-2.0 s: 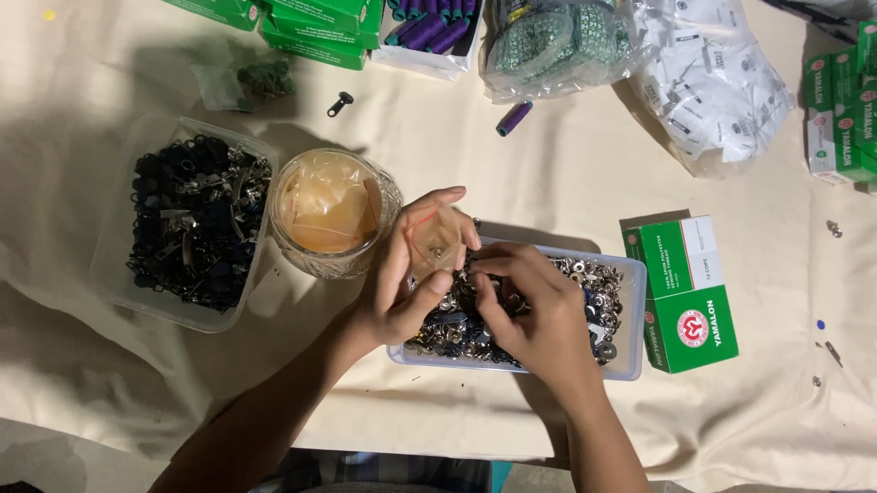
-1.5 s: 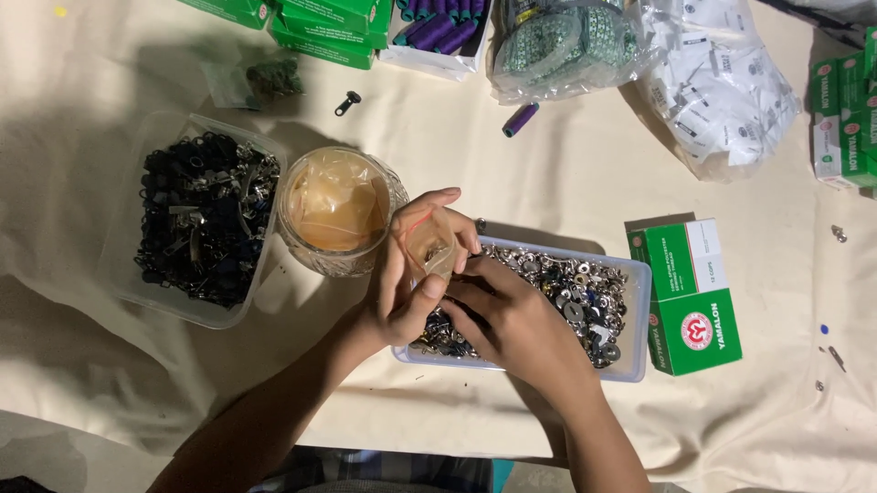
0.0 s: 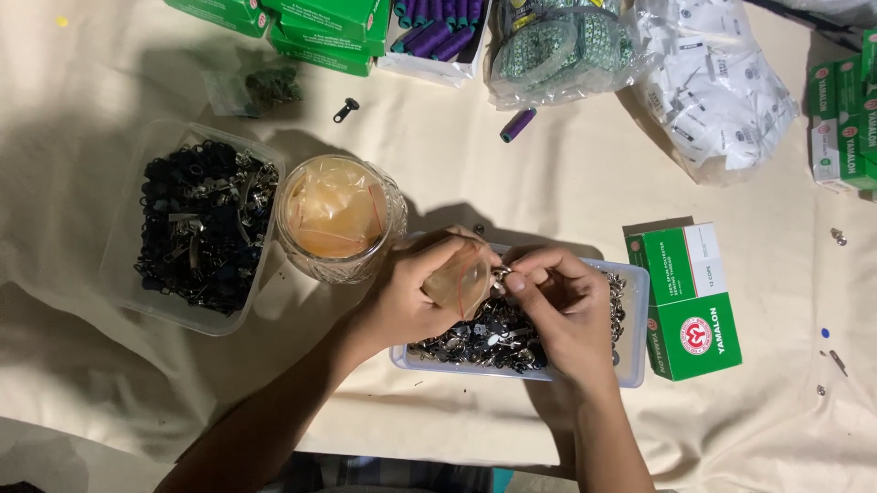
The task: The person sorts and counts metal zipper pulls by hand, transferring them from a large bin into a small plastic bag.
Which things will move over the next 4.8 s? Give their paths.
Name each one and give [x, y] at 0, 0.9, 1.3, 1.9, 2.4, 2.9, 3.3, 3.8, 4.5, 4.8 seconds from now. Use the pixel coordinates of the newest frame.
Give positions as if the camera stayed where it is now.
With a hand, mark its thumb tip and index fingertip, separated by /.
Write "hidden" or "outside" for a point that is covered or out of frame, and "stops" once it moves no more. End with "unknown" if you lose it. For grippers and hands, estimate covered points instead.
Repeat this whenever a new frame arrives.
small clear zip bag: [459, 279] [479, 291] [441, 262] [435, 250] [431, 253] [444, 243] [445, 242] [448, 246] [486, 279] [484, 278]
small silver metal fastener: [500, 273] [491, 293] hidden hidden hidden hidden hidden hidden hidden hidden
left hand: [490, 285]/[497, 262] [508, 319]/[503, 268] [474, 277]/[487, 240] [441, 287]/[456, 203] [420, 289]/[456, 197] [432, 274]/[461, 202] [435, 272]/[461, 201] [448, 269]/[466, 194] [513, 313]/[516, 237] [508, 306]/[514, 241]
right hand: [509, 278]/[514, 272] [550, 299]/[522, 290] [540, 298]/[524, 295] [467, 293]/[476, 294] [476, 293]/[470, 279] [483, 300]/[486, 297] [475, 286]/[484, 265] [475, 282]/[479, 276] [561, 297]/[532, 263] [543, 287]/[524, 273]

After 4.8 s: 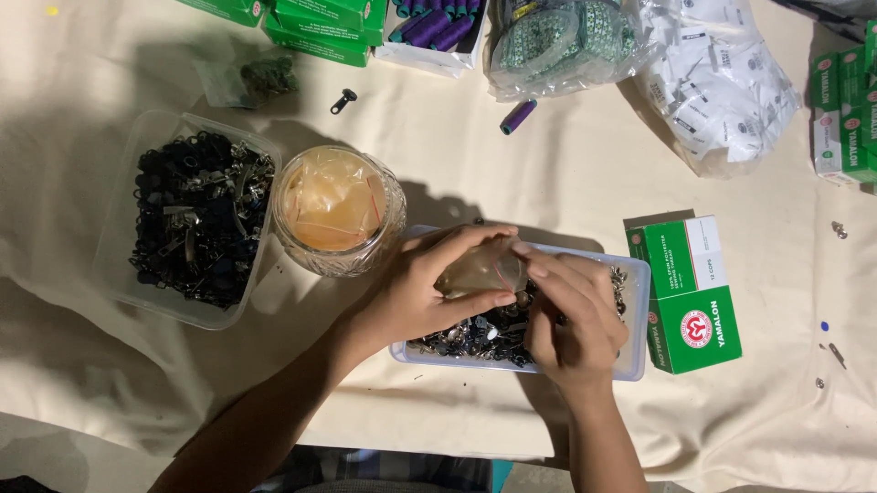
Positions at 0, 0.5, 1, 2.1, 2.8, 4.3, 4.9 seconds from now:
small clear zip bag: [484, 271] [455, 233] [455, 234] [450, 235] [484, 271] [456, 235] [458, 233]
left hand: [508, 300]/[513, 234] [443, 259]/[472, 200] [444, 262]/[471, 196] [438, 256]/[475, 202] [510, 303]/[514, 240] [441, 261]/[473, 202] [446, 258]/[478, 198]
right hand: [543, 281]/[524, 267] [473, 289]/[470, 282] [493, 281]/[499, 272] [485, 280]/[481, 273] [554, 277]/[522, 244] [468, 303]/[471, 273] [497, 285]/[486, 277]

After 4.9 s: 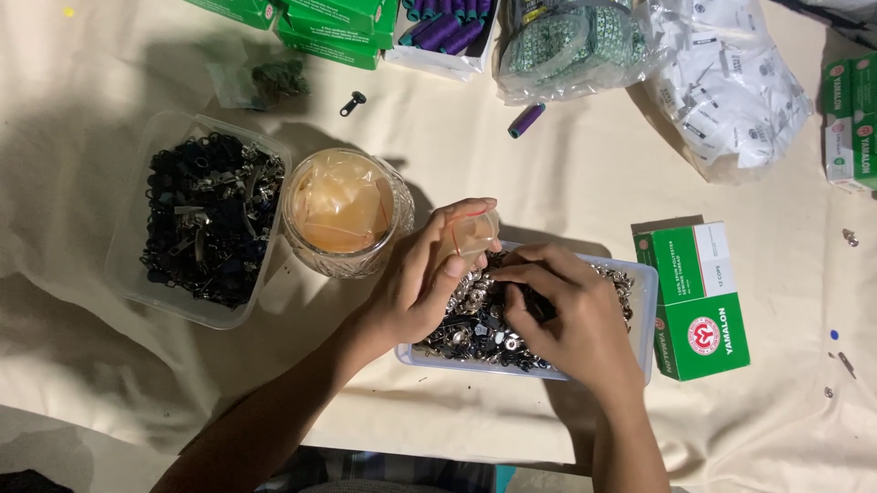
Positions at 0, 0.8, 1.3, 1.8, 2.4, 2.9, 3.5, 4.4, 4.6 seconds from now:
small clear zip bag: [469, 237] [480, 282] [476, 281] [477, 281] [476, 290] [480, 286] [488, 294] [458, 249] [453, 248]
small silver metal fastener: hidden hidden [517, 281] [511, 275] [510, 289] [551, 274] hidden hidden hidden
left hand: [457, 262]/[488, 203] [509, 298]/[513, 255] [501, 279]/[506, 257] [502, 280]/[503, 265] [503, 280]/[497, 280] [522, 311]/[519, 268] [523, 335]/[523, 268] [472, 270]/[485, 206] [470, 267]/[480, 205]
right hand: [505, 289]/[495, 281] [520, 285]/[517, 277] [525, 280]/[519, 269] [519, 277]/[513, 277] [504, 301]/[509, 286] [551, 281]/[555, 274] [536, 316]/[522, 311] [498, 284]/[498, 282] [499, 293]/[499, 296]

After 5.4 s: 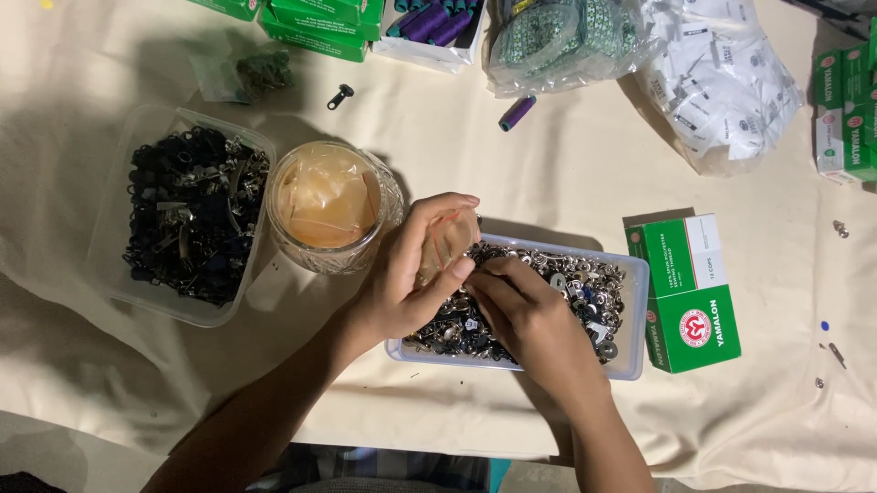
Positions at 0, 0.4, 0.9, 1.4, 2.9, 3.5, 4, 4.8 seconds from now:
small clear zip bag: [448, 245] [448, 247] [449, 260] [458, 280] [476, 282] [483, 269] [498, 266] [506, 272]
small silver metal fastener: hidden hidden hidden [514, 270] [505, 286] hidden hidden hidden
left hand: [465, 263]/[468, 196] [470, 270]/[470, 205] [485, 278]/[492, 228] [497, 303]/[502, 251] [502, 312]/[512, 239] [502, 318]/[519, 230] [486, 273]/[505, 241] [490, 279]/[504, 267]
right hand: [476, 291]/[467, 286] [468, 296]/[465, 287] [486, 282]/[485, 269] [526, 272]/[519, 263] [517, 286]/[530, 282] [515, 283]/[509, 287] [516, 282]/[510, 273] [518, 283]/[533, 281]

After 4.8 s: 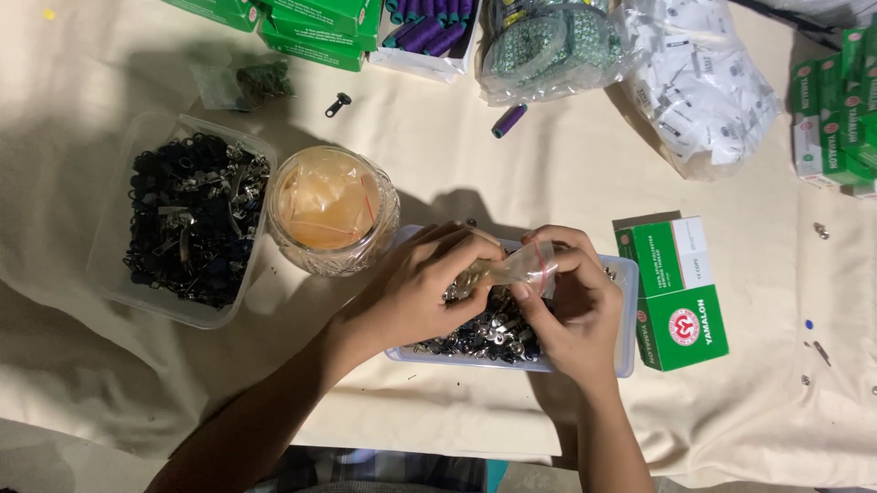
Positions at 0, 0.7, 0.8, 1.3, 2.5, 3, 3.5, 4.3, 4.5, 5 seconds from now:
small clear zip bag: [503, 271] [449, 338] [438, 341] [442, 336] [349, 330] [351, 332] [364, 332] stops
left hand: [488, 278]/[501, 265] [458, 356]/[458, 322] [448, 352]/[456, 326] [455, 341]/[450, 326] [374, 352]/[346, 296] [367, 346]/[365, 290] [381, 347]/[386, 304] [383, 347]/[386, 300] [382, 347]/[385, 300] [388, 350]/[378, 305]
right hand: [514, 282]/[529, 280] [497, 363]/[478, 347] [503, 340]/[470, 339] [460, 352]/[461, 334] [469, 284]/[473, 272] [441, 301]/[433, 279] [431, 300]/[434, 280] [414, 283]/[414, 255] [421, 282]/[419, 262] [453, 289]/[447, 275]

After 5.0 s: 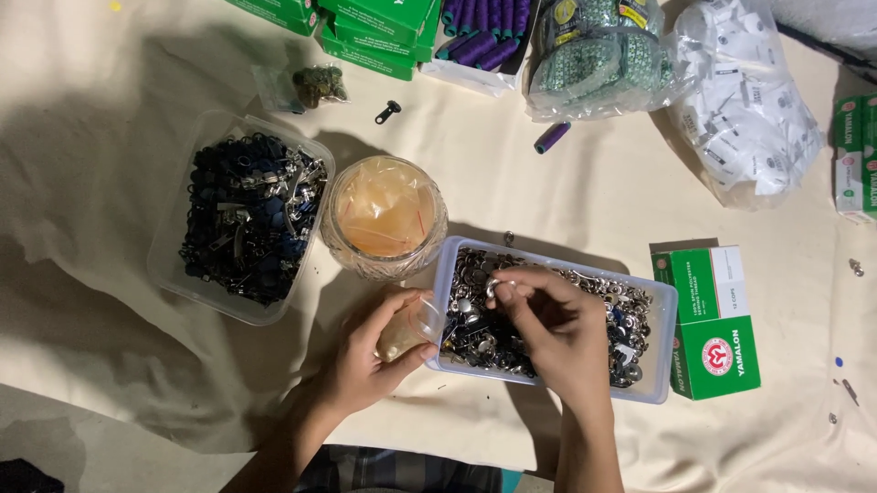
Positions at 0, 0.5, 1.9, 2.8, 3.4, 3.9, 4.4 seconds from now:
left hand: [433, 345]/[424, 301] [442, 355]/[421, 305] [391, 330]/[417, 292] [407, 330]/[427, 293] [408, 336]/[429, 293] [439, 358]/[422, 306] [410, 337]/[424, 301]
right hand: [501, 290]/[494, 276] [447, 339]/[436, 320] [517, 312]/[507, 280] [513, 290]/[512, 275] [461, 285]/[459, 264] [460, 349]/[451, 330] [479, 299]/[469, 275]

